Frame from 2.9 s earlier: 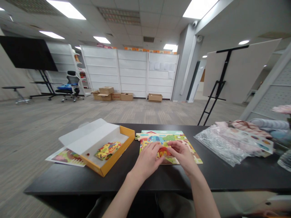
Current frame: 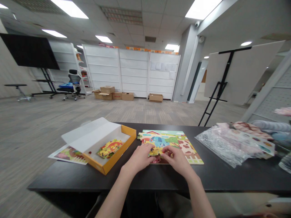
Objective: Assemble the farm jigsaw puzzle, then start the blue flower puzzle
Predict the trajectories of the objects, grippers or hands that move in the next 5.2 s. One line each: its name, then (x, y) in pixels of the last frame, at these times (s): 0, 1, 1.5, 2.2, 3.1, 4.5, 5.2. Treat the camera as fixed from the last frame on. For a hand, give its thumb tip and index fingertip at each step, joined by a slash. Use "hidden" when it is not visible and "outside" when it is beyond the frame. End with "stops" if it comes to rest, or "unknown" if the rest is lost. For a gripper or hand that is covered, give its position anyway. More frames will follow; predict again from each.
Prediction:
yellow lion jigsaw pieces: (156, 152) (158, 151) (119, 130) (109, 147) stops
blue and yellow jigsaw pieces: hidden hidden (162, 149) (162, 149) (166, 153) (166, 154) (169, 156)
green tree jigsaw pieces: (171, 139) (171, 139) (171, 139) (171, 139) (173, 144) stops
cream and turquoise jigsaw pieces: (144, 136) (144, 136) (144, 136) (145, 137) (144, 143) (140, 145) (140, 145)
left hand: (153, 157)/(155, 149) (157, 153)/(158, 154) (118, 132)/(119, 129) (146, 144)/(146, 140) (164, 166)/(158, 159) (168, 153)/(164, 143) (152, 147)/(153, 142)
right hand: (163, 154)/(163, 154) (162, 147)/(163, 152) (174, 145)/(174, 148) (176, 149)/(177, 148) (179, 148)/(178, 149) (175, 144)/(176, 141) (173, 156)/(176, 155)

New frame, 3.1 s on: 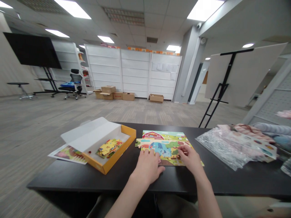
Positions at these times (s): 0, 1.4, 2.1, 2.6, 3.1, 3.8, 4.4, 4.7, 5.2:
blue and yellow jigsaw pieces: (166, 154) (166, 155) (169, 158) (168, 157) (164, 153) (116, 141) (112, 146) stops
left hand: (164, 168)/(158, 160) (168, 155)/(165, 144) (152, 148)/(154, 143) (153, 148)/(154, 142) (164, 159)/(165, 154) (112, 138)/(113, 136) (149, 147)/(151, 148) (165, 164)/(164, 157) (166, 165)/(163, 158)
right hand: (179, 149)/(178, 150) (175, 145)/(177, 142) (173, 158)/(176, 156) (172, 154)/(175, 155) (166, 150)/(170, 149) (176, 148)/(176, 150) (178, 150)/(177, 147) (175, 148)/(175, 146) (178, 148)/(178, 145)

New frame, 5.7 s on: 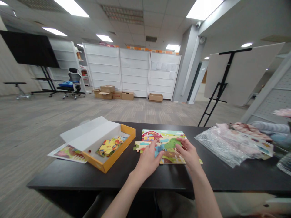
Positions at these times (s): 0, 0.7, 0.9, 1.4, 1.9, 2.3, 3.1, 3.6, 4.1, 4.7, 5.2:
green tree jigsaw pieces: (171, 146) (165, 144) (162, 145) (120, 130) (117, 137) (115, 143) (115, 143) (115, 143) (115, 143) (115, 143) hidden
blue elephant jigsaw pieces: hidden hidden hidden (156, 151) (156, 151) (156, 151) (157, 149) (159, 146) (161, 143) (156, 144) (122, 135)
left hand: (161, 151)/(159, 142) (159, 144)/(153, 137) (162, 149)/(159, 139) (116, 131)/(116, 126) (118, 136)/(118, 131) (151, 163)/(152, 158) (153, 162)/(153, 157) (157, 161)/(155, 155) (162, 148)/(157, 149) (158, 145)/(155, 142) (118, 134)/(119, 133)
right hand: (175, 143)/(176, 141) (170, 143)/(171, 141) (164, 145)/(166, 144) (164, 145)/(164, 144) (168, 149)/(166, 148) (166, 150)/(164, 144) (159, 150)/(161, 142) (162, 147)/(164, 143) (164, 144)/(168, 139) (162, 144)/(163, 142) (159, 147)/(158, 147)

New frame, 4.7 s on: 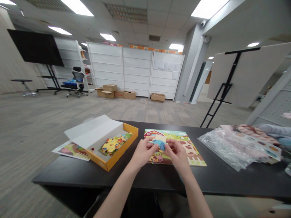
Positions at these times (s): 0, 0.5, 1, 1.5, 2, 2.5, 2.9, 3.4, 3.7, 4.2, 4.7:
blue elephant jigsaw pieces: (160, 144) (125, 134) (124, 136) (119, 140) stops
cream and turquoise jigsaw pieces: (148, 145) (148, 145) (148, 145) (149, 145) (156, 149) (161, 149) (165, 146) (164, 150) stops
left hand: (161, 145)/(158, 142) (121, 133)/(122, 132) (124, 133)/(123, 125) (156, 165)/(154, 157) (159, 169)/(160, 167) (155, 168)/(161, 164) (154, 168)/(162, 159) (158, 155)/(160, 141) (157, 151)/(164, 146) (159, 145)/(162, 142) (162, 145)/(160, 143)
right hand: (165, 144)/(166, 142) (162, 147)/(161, 147) (162, 149)/(160, 151) (166, 150)/(164, 149) (162, 148)/(160, 145) (165, 146)/(166, 144) (167, 143)/(168, 143) (168, 144)/(168, 143) (167, 145)/(166, 145) (170, 143)/(169, 142) (168, 143)/(168, 148)

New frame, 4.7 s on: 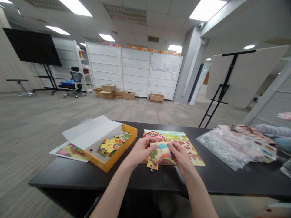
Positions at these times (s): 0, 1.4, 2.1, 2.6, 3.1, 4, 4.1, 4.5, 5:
yellow box with white lid: (110, 147) (110, 147) (110, 147) (110, 147) (111, 144) (112, 140) (107, 135) (89, 128) (100, 135)
cream and turquoise jigsaw pieces: (162, 150) (152, 162) (118, 140) (104, 131) stops
left hand: (161, 145)/(159, 143) (151, 164)/(153, 157) (115, 138)/(117, 134) (111, 136)/(109, 134) unknown
right hand: (167, 144)/(167, 149) (153, 155)/(152, 156) (162, 147)/(162, 147) (160, 154)/(159, 155) stops

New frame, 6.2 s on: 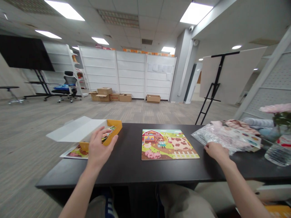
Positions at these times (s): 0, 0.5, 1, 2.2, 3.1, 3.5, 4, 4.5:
clear printed plastic bag: (211, 139) (160, 130) (148, 136) (139, 140) (133, 137) stops
farm jigsaw puzzle: (167, 144) (167, 144) (168, 143) (174, 145) stops
pink pig jigsaw pieces: hidden hidden hidden (156, 155) (155, 154) (155, 153) (154, 149) (158, 152)
left hand: (116, 135)/(111, 131) (152, 146)/(144, 131) (139, 146)/(134, 131) (125, 141)/(128, 134) (138, 146)/(140, 146) (137, 147)/(139, 145) (149, 156)/(151, 153) (150, 154)/(153, 154)
right hand: (207, 146)/(207, 149) (157, 139)/(154, 137) (165, 141)/(164, 140) (180, 143)/(178, 142) (152, 158)/(154, 154) (153, 155)/(155, 154) (153, 153)/(155, 153) (159, 160)/(158, 155)

